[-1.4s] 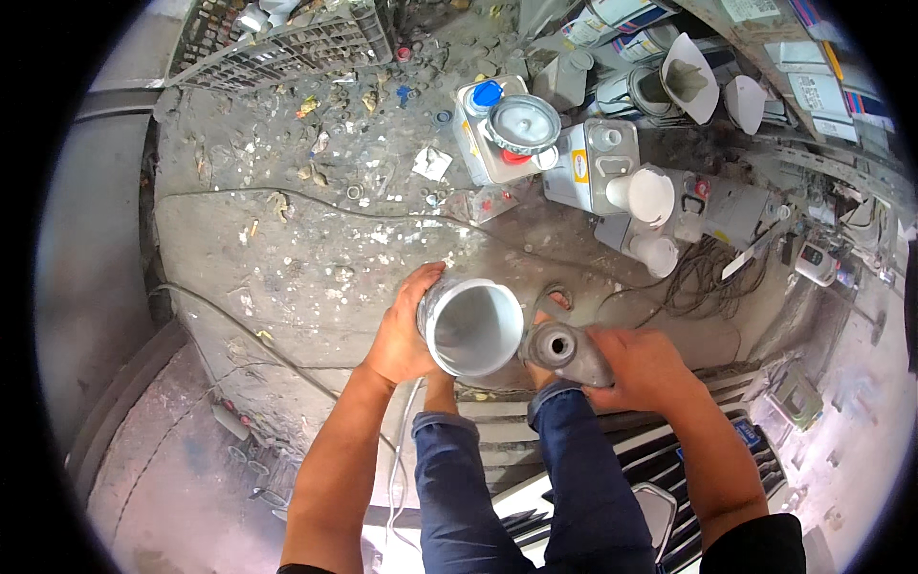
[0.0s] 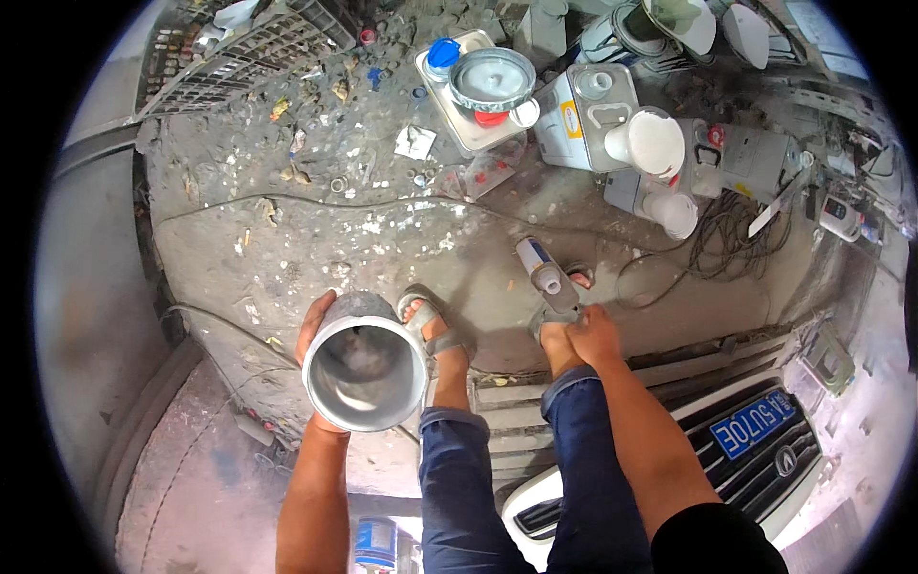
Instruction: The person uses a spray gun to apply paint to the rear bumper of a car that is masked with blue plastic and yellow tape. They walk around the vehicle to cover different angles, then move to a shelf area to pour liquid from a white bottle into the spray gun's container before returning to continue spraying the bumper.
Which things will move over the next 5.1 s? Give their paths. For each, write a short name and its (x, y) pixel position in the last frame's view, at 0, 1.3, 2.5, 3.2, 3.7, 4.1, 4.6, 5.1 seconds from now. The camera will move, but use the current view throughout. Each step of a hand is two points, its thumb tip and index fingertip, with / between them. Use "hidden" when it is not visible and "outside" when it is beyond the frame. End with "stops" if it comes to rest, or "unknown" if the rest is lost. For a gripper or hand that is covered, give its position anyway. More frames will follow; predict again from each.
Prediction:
paint spray gun with metal cup: (364, 366) (335, 372) (349, 373) (353, 372) (358, 368) (371, 368) (380, 355) (448, 361)
rectangular metal can with label: (549, 278) (536, 266) (536, 265) (537, 265) (536, 266) (543, 274) (561, 283) (770, 200)
small blue cap: hidden (552, 288) (554, 282) (554, 286) (548, 286) (550, 287) (572, 294) (821, 213)
left hand: (377, 350)/(330, 301) (355, 368)/(299, 313) (358, 354)/(315, 308) (343, 340)/(314, 305) (345, 337)/(320, 305) (373, 337)/(336, 296) (385, 332)/(353, 290) (470, 377)/(407, 296)
right hand: (576, 322)/(585, 310) (544, 299)/(557, 274) (543, 288)/(571, 285) (549, 286)/(575, 276) (540, 293)/(566, 277) (550, 311)/(580, 287) (563, 317)/(587, 292) (788, 244)/(810, 226)

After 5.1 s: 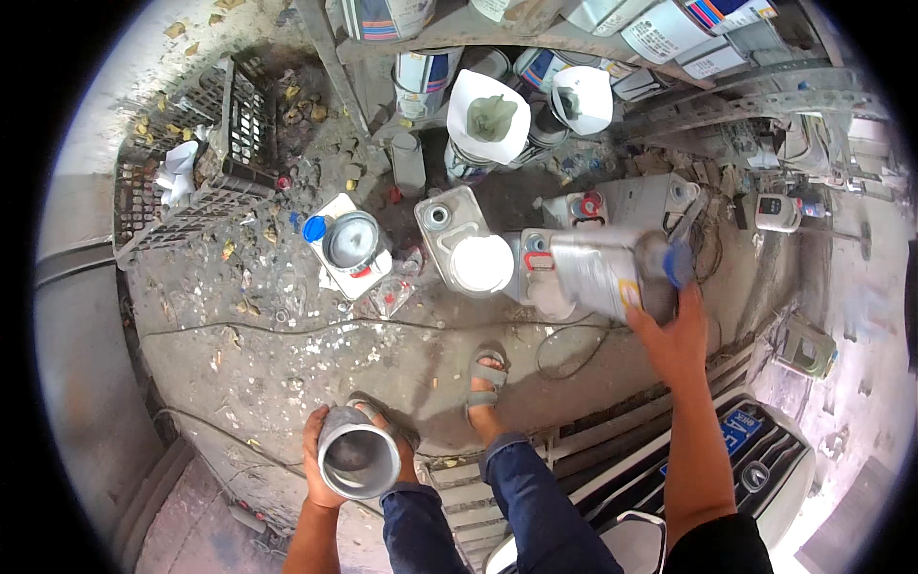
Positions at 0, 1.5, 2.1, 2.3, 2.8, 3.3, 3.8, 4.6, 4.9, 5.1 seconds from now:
paint spray gun with metal cup: (357, 455) (321, 470) (222, 524) outside hidden hidden hidden hidden hidden hidden
round paint-stained cup lid: (350, 240) (349, 237) (318, 334) (174, 518) hidden hidden hidden hidden hidden hidden
long gray air hose: (343, 528) (343, 528) outside outside hidden hidden hidden outside outside outside
left hand: (377, 465)/(322, 413) (335, 475)/(280, 440) (244, 534)/(185, 502) outside/(168, 550) unknown
right hand: (636, 311)/(671, 279) (349, 266)/(360, 184) (300, 355)/(327, 270) (163, 548)/(152, 445) unknown

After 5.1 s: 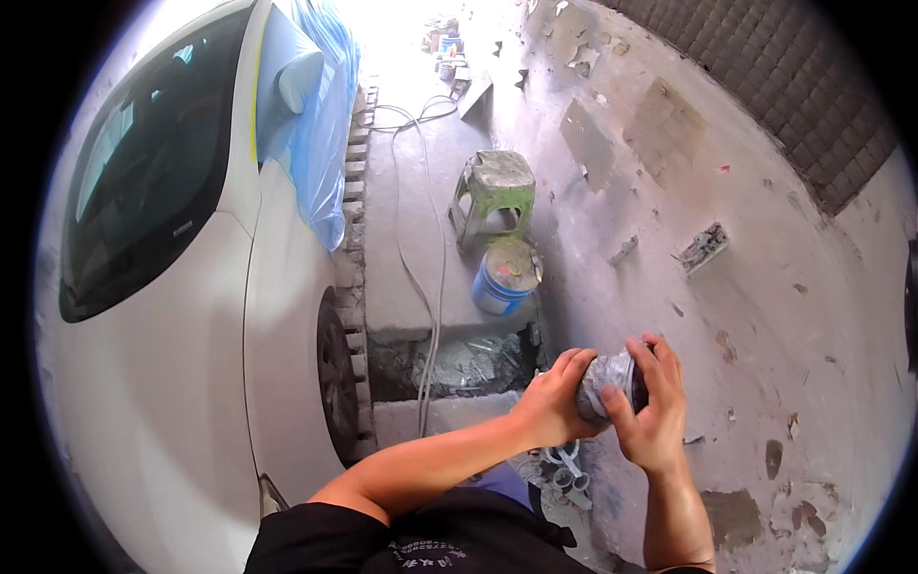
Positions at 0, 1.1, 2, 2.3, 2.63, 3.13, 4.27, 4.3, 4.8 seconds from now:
paint spray gun with metal cup: (597, 390) (547, 154) (448, 39) (453, 21) (449, 18) (453, 8) outside outside outside
round paint-stained cup lid: (631, 387) (565, 119) (456, 35) (460, 18) (459, 12) outside outside outside outside
long gray air hose: (433, 337) (462, 121) (431, 19) (433, 9) (418, 24) (414, 11) outside stops
left hand: (598, 423)/(592, 352) (561, 168)/(541, 132) (455, 47)/(443, 32) (459, 27)/(446, 14) (452, 13)/(441, 5) (414, 5)/(421, 12) (406, 7)/(408, 10) (406, 9)/(408, 11) (400, 26)/(399, 29)
right hand: (609, 393)/(637, 347) (555, 126)/(563, 103) (470, 81)/(468, 85) (443, 59)/(447, 56) (439, 41)/(438, 42) (439, 16)/(438, 19) outside/(430, 1) outside outside

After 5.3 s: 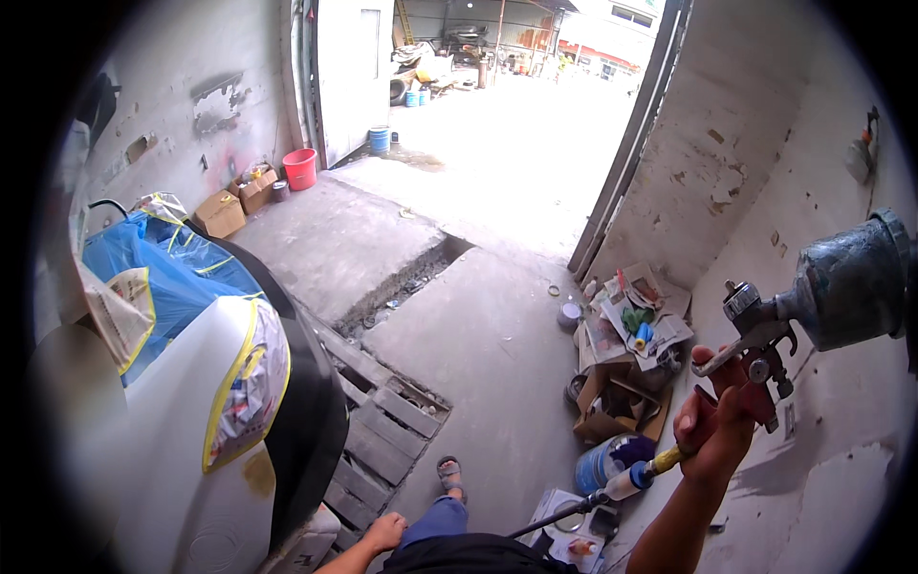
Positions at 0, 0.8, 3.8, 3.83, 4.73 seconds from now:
paint spray gun with metal cup: (806, 309) (660, 120) (313, 81) (313, 78) (330, 132)
round paint-stained cup lid: (895, 270) (693, 96) hidden hidden (314, 127)
long gray air hose: (542, 524) (577, 203) (366, 117) (367, 116) (366, 140)
left hand: (404, 520)/(403, 524) (454, 364)/(453, 377) (431, 156)/(433, 159) (432, 156)/(434, 159) (348, 151)/(343, 164)
right hand: (742, 389)/(726, 350) (638, 145)/(636, 146) (320, 89)/(323, 91) (321, 90)/(322, 92) (347, 128)/(345, 132)

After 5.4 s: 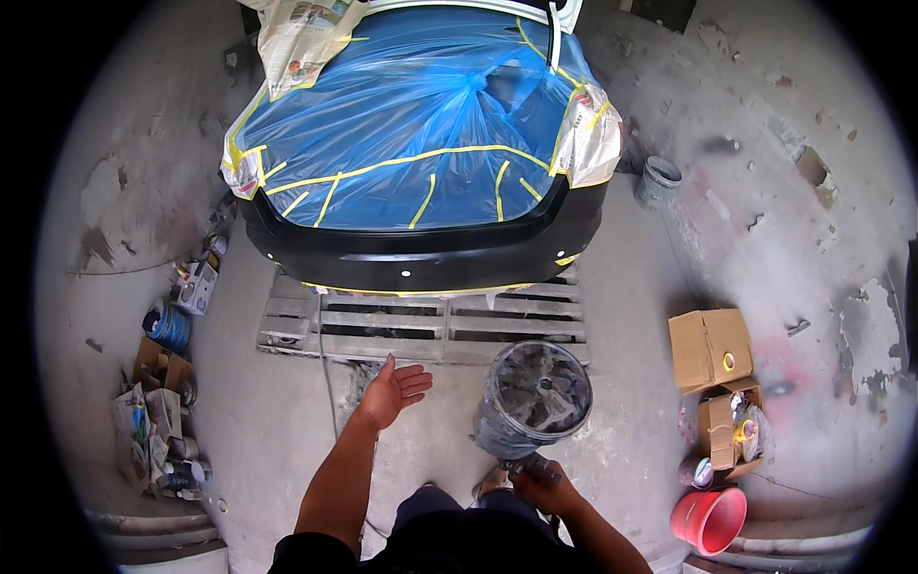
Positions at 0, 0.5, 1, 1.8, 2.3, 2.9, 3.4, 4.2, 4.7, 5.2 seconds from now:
paint spray gun with metal cup: (519, 422) (556, 296) (599, 203) (572, 219) (568, 267) (617, 289) (482, 265) (493, 302) (502, 328) (486, 352)
round paint-stained cup lid: (544, 387) (584, 261) (622, 163) (589, 183) (613, 239) (652, 258) (514, 220) (508, 256) (543, 291) (532, 327)
long gray air hose: (330, 395) (335, 323) (486, 330) (484, 322) (479, 336) (490, 402) (415, 413) (451, 452) (417, 455) (425, 476)
left hand: (391, 356)/(424, 369) (407, 390)/(412, 406) (379, 408)/(380, 413) (376, 408)/(377, 414) (382, 422)/(383, 429) (468, 499)/(441, 491) (478, 522)/(451, 517) (489, 491)/(487, 487) (402, 478)/(400, 484) (426, 501)/(419, 504)
right hand: (513, 477)/(508, 467) (533, 338)/(534, 338) (572, 248)/(578, 249) (553, 260)/(559, 260) (537, 300)/(538, 299) (589, 323)/(588, 325) (467, 322)/(464, 329) (475, 356)/(480, 339) (473, 370)/(475, 356) (456, 384)/(458, 381)

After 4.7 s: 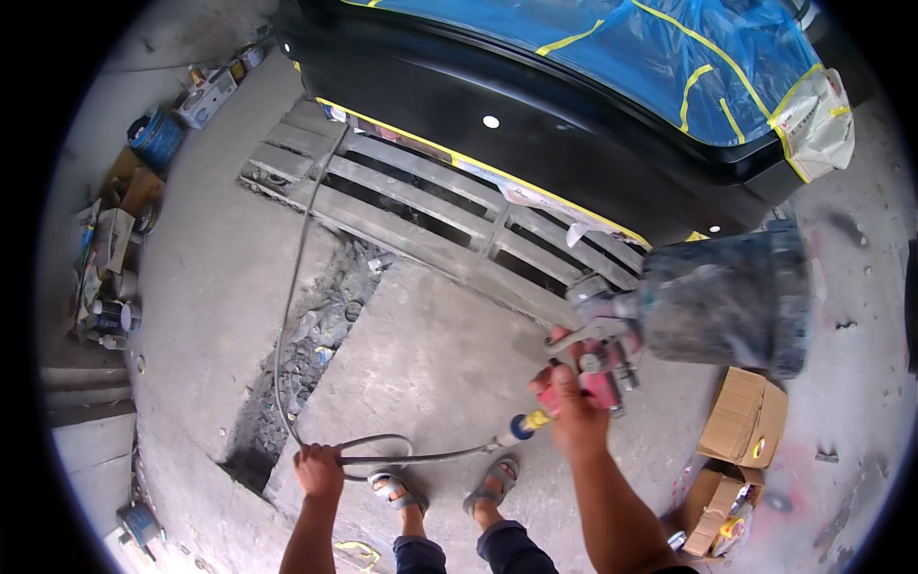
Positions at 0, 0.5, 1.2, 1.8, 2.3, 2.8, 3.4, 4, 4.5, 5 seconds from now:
paint spray gun with metal cup: (663, 313) (582, 329) (600, 301) (527, 311) (661, 405) (681, 401) (659, 365) (655, 399) (683, 398) (705, 369)
round paint-stained cup lid: (787, 297) (692, 333) (741, 324) (617, 315) (718, 417) (749, 422) (712, 374) (694, 409) (716, 416) (730, 386)
long gray air hose: (373, 459) (375, 484) (346, 441) (381, 451) (432, 473) (444, 473) (487, 491) (558, 500) (570, 436) (587, 384)
left hand: (339, 452)/(334, 458) (364, 495)/(353, 492) (346, 468)/(336, 463) (362, 474)/(354, 469) (412, 488)/(407, 483) (402, 496)/(390, 491) (427, 513)/(413, 509) (490, 519)/(474, 512) (512, 447)/(499, 442) (540, 390)/(531, 382)
right hand: (563, 368)/(572, 336) (499, 362)/(503, 355) (494, 316)/(504, 303) (476, 336)/(485, 323) (603, 400)/(603, 396) (624, 393)/(622, 384) (618, 381)/(614, 376) (640, 410)/(635, 407) (661, 395)/(657, 389) (680, 359)/(672, 357)

